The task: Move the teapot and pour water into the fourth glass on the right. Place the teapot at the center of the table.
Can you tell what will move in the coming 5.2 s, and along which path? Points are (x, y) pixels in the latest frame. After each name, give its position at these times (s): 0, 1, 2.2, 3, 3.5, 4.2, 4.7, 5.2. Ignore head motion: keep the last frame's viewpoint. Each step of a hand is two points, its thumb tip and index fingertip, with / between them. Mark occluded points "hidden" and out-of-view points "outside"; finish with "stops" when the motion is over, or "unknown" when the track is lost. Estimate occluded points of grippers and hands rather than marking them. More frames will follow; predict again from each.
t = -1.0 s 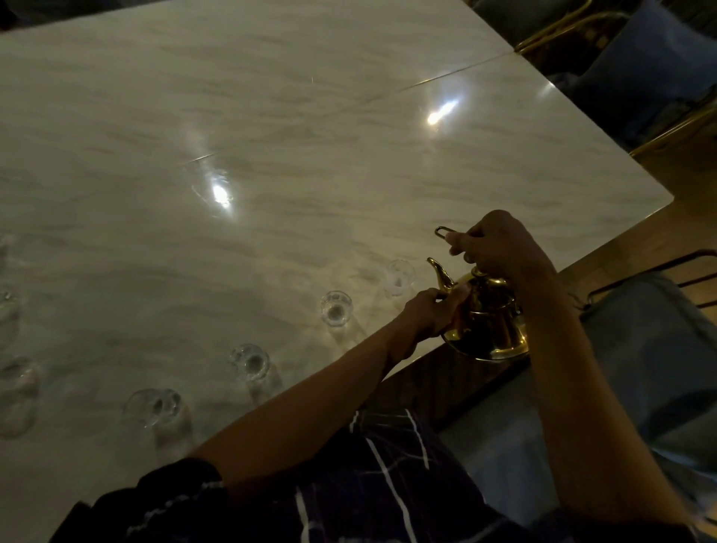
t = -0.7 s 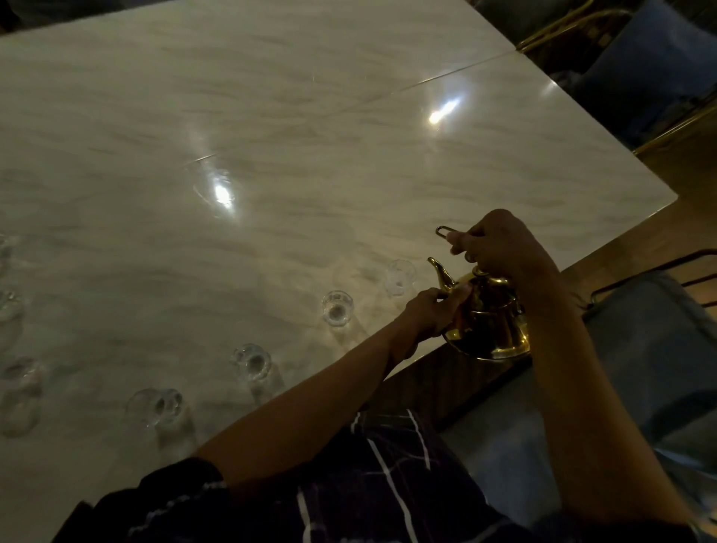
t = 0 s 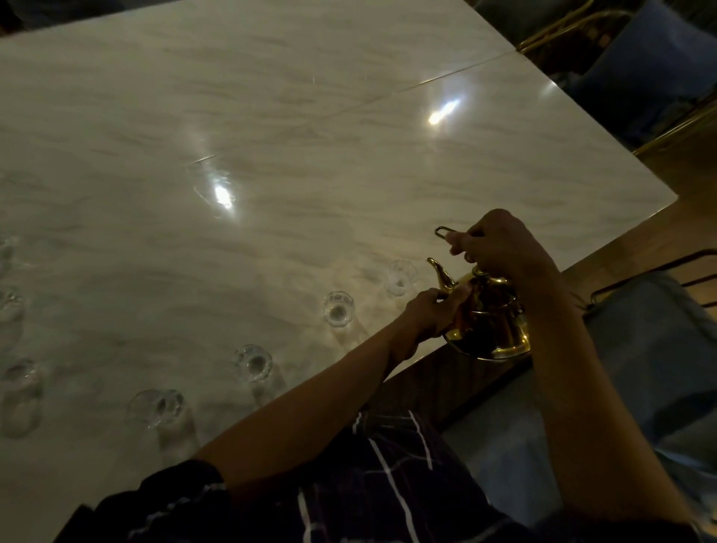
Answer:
gold metal teapot: (486, 318) (486, 317) (319, 364) (42, 472) outside (60, 341) (66, 337) (56, 344)
left hand: (473, 279)/(453, 299) (480, 282)/(456, 301) (313, 354)/(302, 340) (48, 450)/(56, 422) outside (57, 345)/(67, 336) (60, 338)/(79, 336) (52, 355)/(63, 359)
right hand: (448, 231)/(452, 249) (448, 230)/(452, 250) (295, 312)/(298, 333) (12, 435)/(3, 449) outside (44, 317)/(39, 324) (58, 321)/(42, 327) (45, 319)/(48, 329)

